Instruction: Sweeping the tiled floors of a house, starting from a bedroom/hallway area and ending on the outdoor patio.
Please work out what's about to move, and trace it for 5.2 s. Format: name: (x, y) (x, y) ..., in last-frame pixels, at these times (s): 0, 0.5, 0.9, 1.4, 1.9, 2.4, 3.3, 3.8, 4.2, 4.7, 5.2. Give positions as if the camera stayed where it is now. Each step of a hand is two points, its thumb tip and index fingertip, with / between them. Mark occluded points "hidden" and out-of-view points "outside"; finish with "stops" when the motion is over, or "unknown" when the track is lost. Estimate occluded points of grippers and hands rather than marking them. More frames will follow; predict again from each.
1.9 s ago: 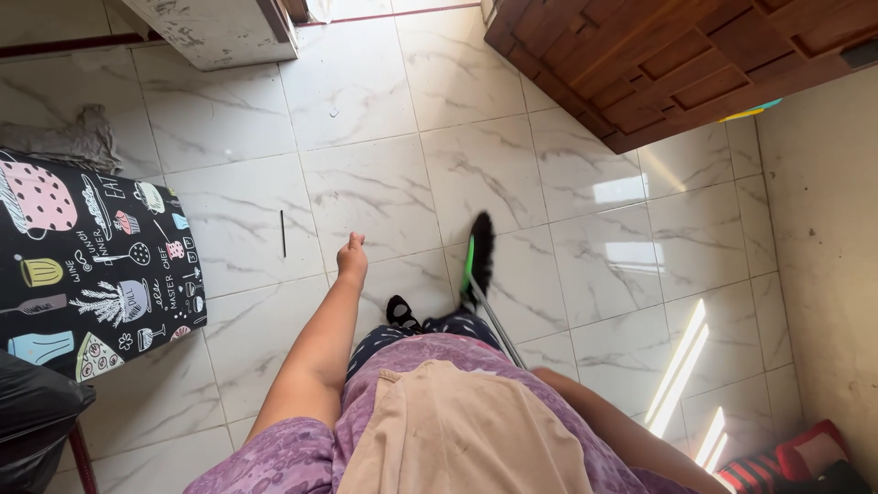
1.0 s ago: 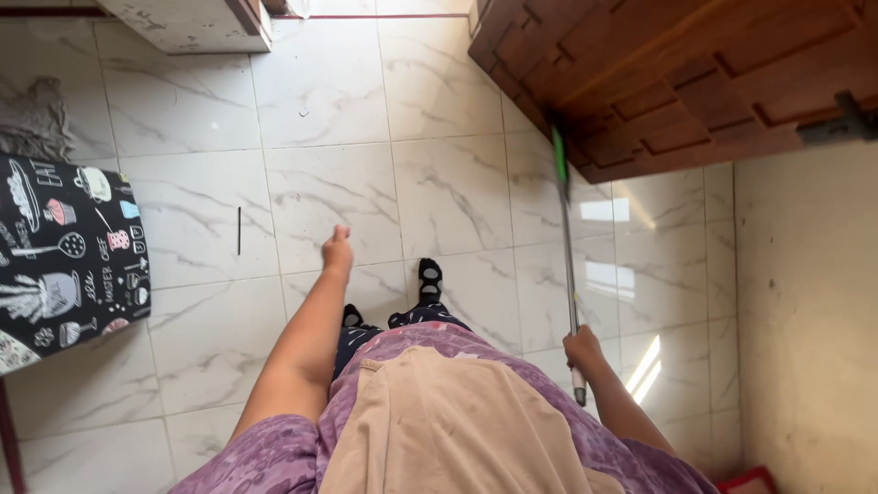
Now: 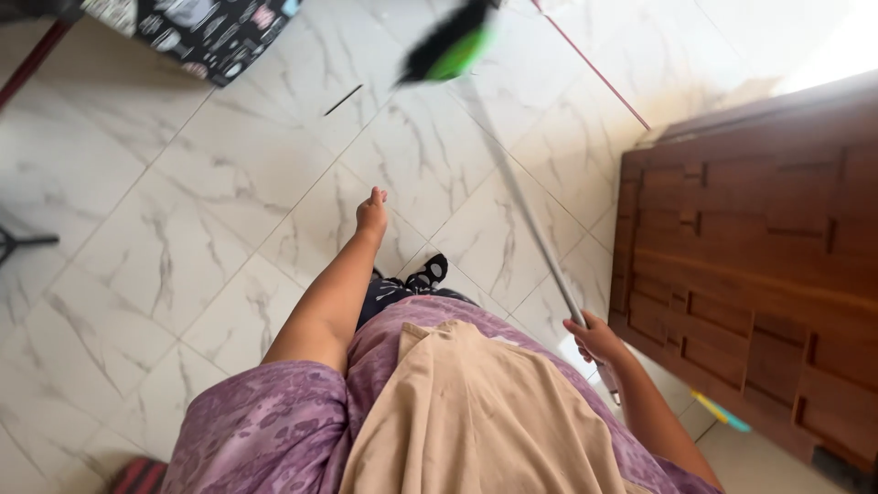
green broom with black bristles and grey handle: (519, 199) (269, 219) (297, 164) (501, 139) (338, 177) (506, 180) (450, 230) (611, 154) (468, 148) (338, 101) (375, 61)
left hand: (376, 188)/(387, 192) (296, 210)/(312, 209) (268, 240)/(287, 236) (336, 189)/(351, 190) (321, 199)/(336, 199) (342, 194)/(356, 196) (385, 199)/(396, 200) (379, 196)/(391, 196) (356, 184)/(370, 185) (265, 159)/(285, 161) (281, 126)/(301, 133)
right hand: (561, 324)/(568, 330) (379, 264)/(391, 263) (365, 199)/(376, 198) (575, 199)/(579, 199) (442, 210)/(441, 211) (600, 203)/(597, 201) (523, 245)/(519, 243) (689, 193)/(694, 194) (574, 184)/(571, 176) (413, 116)/(415, 120) (444, 125)/(443, 127)

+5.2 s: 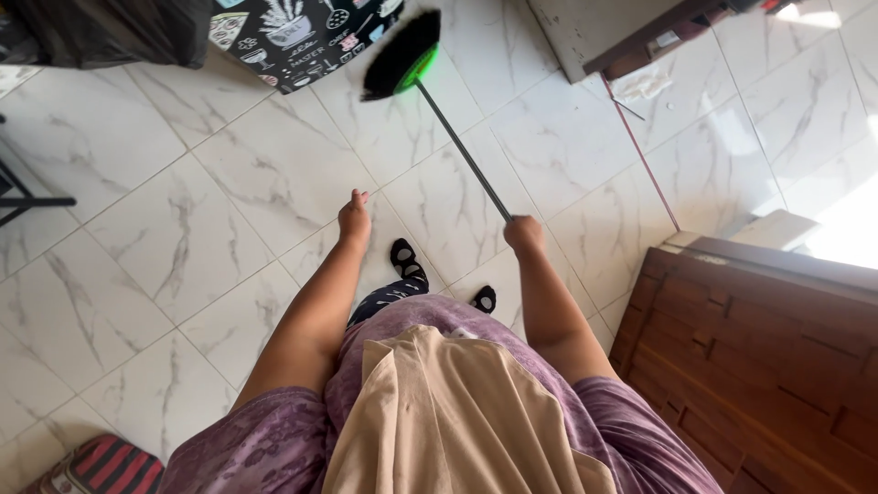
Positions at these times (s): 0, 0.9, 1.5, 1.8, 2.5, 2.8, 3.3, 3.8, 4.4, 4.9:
green broom with black bristles and grey handle: (460, 145) (426, 168) (563, 198) (499, 100) (606, 65) outside outside outside outside (485, 58)
left hand: (355, 190)/(369, 194) (378, 163)/(388, 169) (352, 147)/(365, 155) (365, 119)/(378, 130) (400, 36)/(407, 55) outside/(431, 11) outside outside outside outside
right hand: (512, 225)/(508, 223) (489, 250)/(486, 240) (599, 283)/(604, 275) (555, 189)/(553, 178) (664, 132)/(665, 135) (603, 53)/(605, 49) outside (566, 57)/(569, 52) (506, 11)/(503, 17) (491, 167)/(493, 175)

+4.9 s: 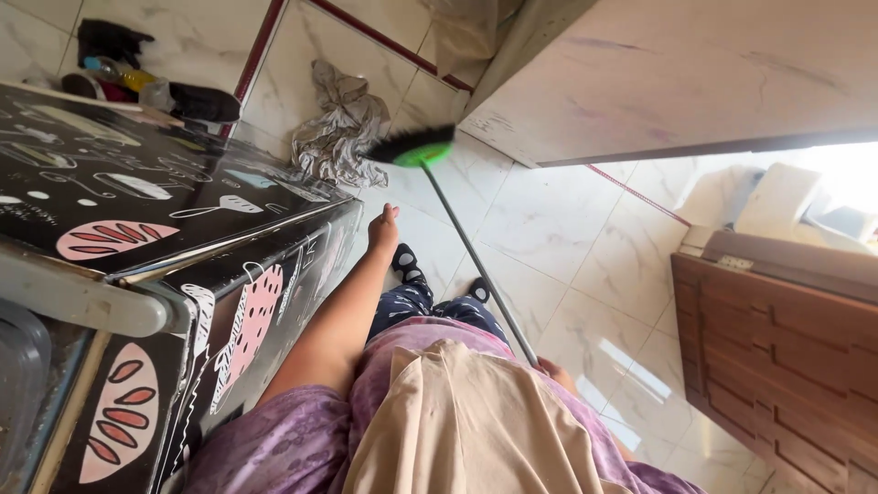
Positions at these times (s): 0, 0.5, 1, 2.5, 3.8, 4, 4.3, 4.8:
green broom with black bristles and grey handle: (473, 254) (465, 240) (481, 241) (411, 150) (362, 157) (391, 172) (516, 236) (479, 232)
crumpled grey-white rag: (339, 133) (339, 133) (339, 133) (359, 169) (406, 197) (399, 194) (407, 207) (395, 244)
left hand: (388, 205)/(399, 209) (392, 221)/(402, 223) (399, 256)/(410, 256) (394, 181)/(386, 180) (391, 201)/(399, 195) (389, 219)/(397, 214) (391, 232)/(400, 230) (368, 250)/(377, 246)
right hand: (532, 364)/(534, 358) (505, 324)/(505, 323) (546, 348)/(547, 338) (425, 162)/(425, 158) (446, 210)/(449, 208) (479, 231)/(481, 230) (598, 309)/(599, 299) (532, 310)/(532, 305)

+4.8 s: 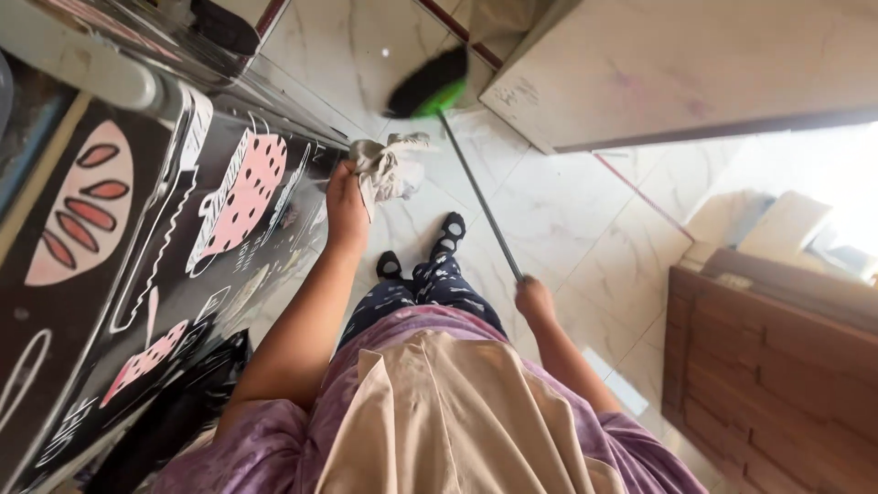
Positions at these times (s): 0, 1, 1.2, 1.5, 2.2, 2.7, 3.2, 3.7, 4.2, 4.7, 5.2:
green broom with black bristles and grey handle: (480, 195) (566, 300) (523, 306) (460, 304) (539, 327) (524, 302) (528, 293) (529, 235) (443, 134) outside outside
crumpled grey-white rag: (388, 167) (387, 225) (406, 243) (428, 272) (413, 313) (430, 299) (451, 313) (419, 251) (372, 101) outside outside
left hand: (357, 173)/(368, 171) (326, 199)/(341, 192) (346, 220)/(361, 214) (363, 247)/(377, 240) (345, 283)/(358, 268) (367, 278)/(379, 266) (387, 267)/(401, 260) (371, 196)/(383, 192) (343, 82)/(355, 78) outside outside
right hand: (522, 286)/(523, 281) (605, 385)/(606, 376) (586, 398)/(585, 383) (519, 360)/(516, 350) (620, 417)/(616, 403) (582, 370)/(582, 364) (599, 373)/(588, 352) (594, 299)/(587, 291) (517, 197)/(514, 184) (457, 15)/(458, 5) outside

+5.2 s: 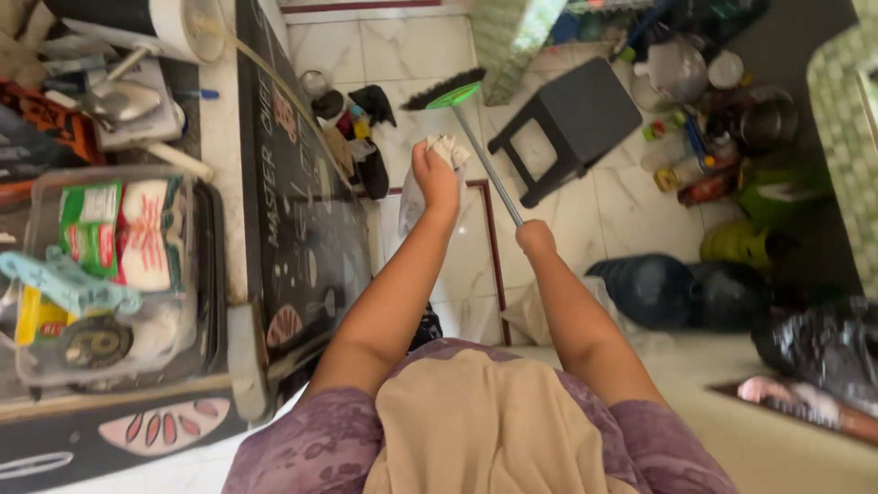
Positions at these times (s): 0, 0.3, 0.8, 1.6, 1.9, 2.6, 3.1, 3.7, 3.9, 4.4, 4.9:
green broom with black bristles and grey handle: (487, 165) (487, 134) (486, 95) (422, 2) (420, 6) (417, 6) (479, 54) (456, 36) (470, 4) (471, 15) (444, 25)
crumpled grey-white rag: (444, 155) (419, 112) (414, 71) (390, 16) outside outside outside outside outside outside (392, 3)
small black plastic bag: (372, 104) (372, 104) (372, 104) (372, 104) (342, 23) (314, 37) (397, 45) (427, 71) stops
left hand: (431, 150)/(436, 140) (409, 109)/(405, 105) (397, 83)/(394, 80) (371, 22)/(372, 21) outside outside outside outside outside outside (416, 25)/(409, 24)
right hand: (524, 231)/(521, 233) (508, 191)/(505, 195) (539, 145)/(539, 144) (488, 37)/(484, 45) (488, 27)/(483, 40) (481, 27)/(479, 36) (540, 107)/(541, 112) (510, 78)/(506, 89) (508, 55)/(510, 65) (515, 66)/(521, 70) (462, 52)/(469, 52)

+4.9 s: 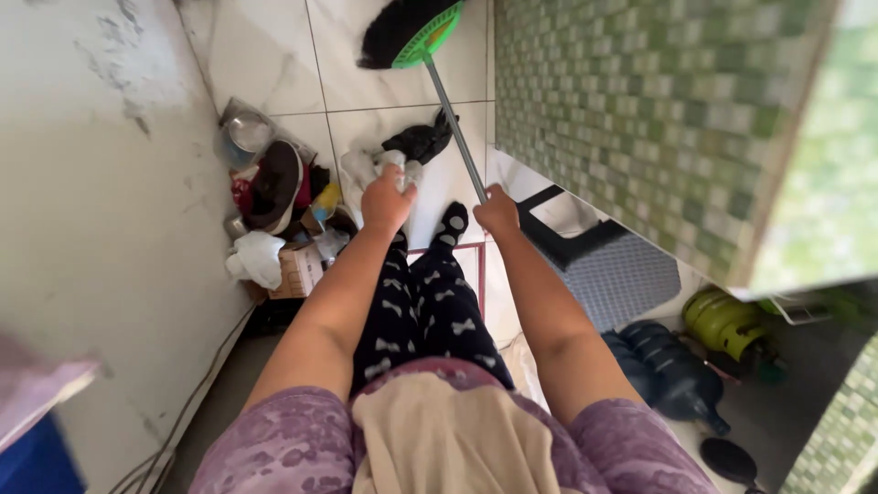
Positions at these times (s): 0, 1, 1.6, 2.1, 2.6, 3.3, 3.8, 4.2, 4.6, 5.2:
green broom with black bristles and grey handle: (456, 133) (453, 137) (481, 150) (441, 186) (440, 183) (483, 192) (486, 247) (533, 256) (564, 329) (445, 326)
crumpled grey-white rag: (373, 173) (381, 167) (358, 141) outside (292, 99) (320, 70) (338, 50) (338, 50) (338, 50) hidden
small black plastic bag: (420, 140) (438, 143) (307, 74) (218, 70) (177, 26) (341, 29) (507, 121) outside outside outside
left hand: (412, 183)/(399, 172) (429, 153)/(429, 152) (300, 91)/(301, 75) (200, 98)/(165, 72) (151, 49)/(154, 29) (300, 14)/(303, 31) (532, 158)/(514, 105) outside outside (739, 346)/(813, 326)
right hand: (479, 208)/(489, 190) (455, 178)/(450, 168) (489, 216)/(490, 194) (478, 274)/(481, 247) (497, 252)/(499, 246) (503, 288)/(502, 283) (504, 310)/(506, 282) (546, 328)/(549, 313) (569, 374)/(565, 353) (437, 355)/(431, 349)

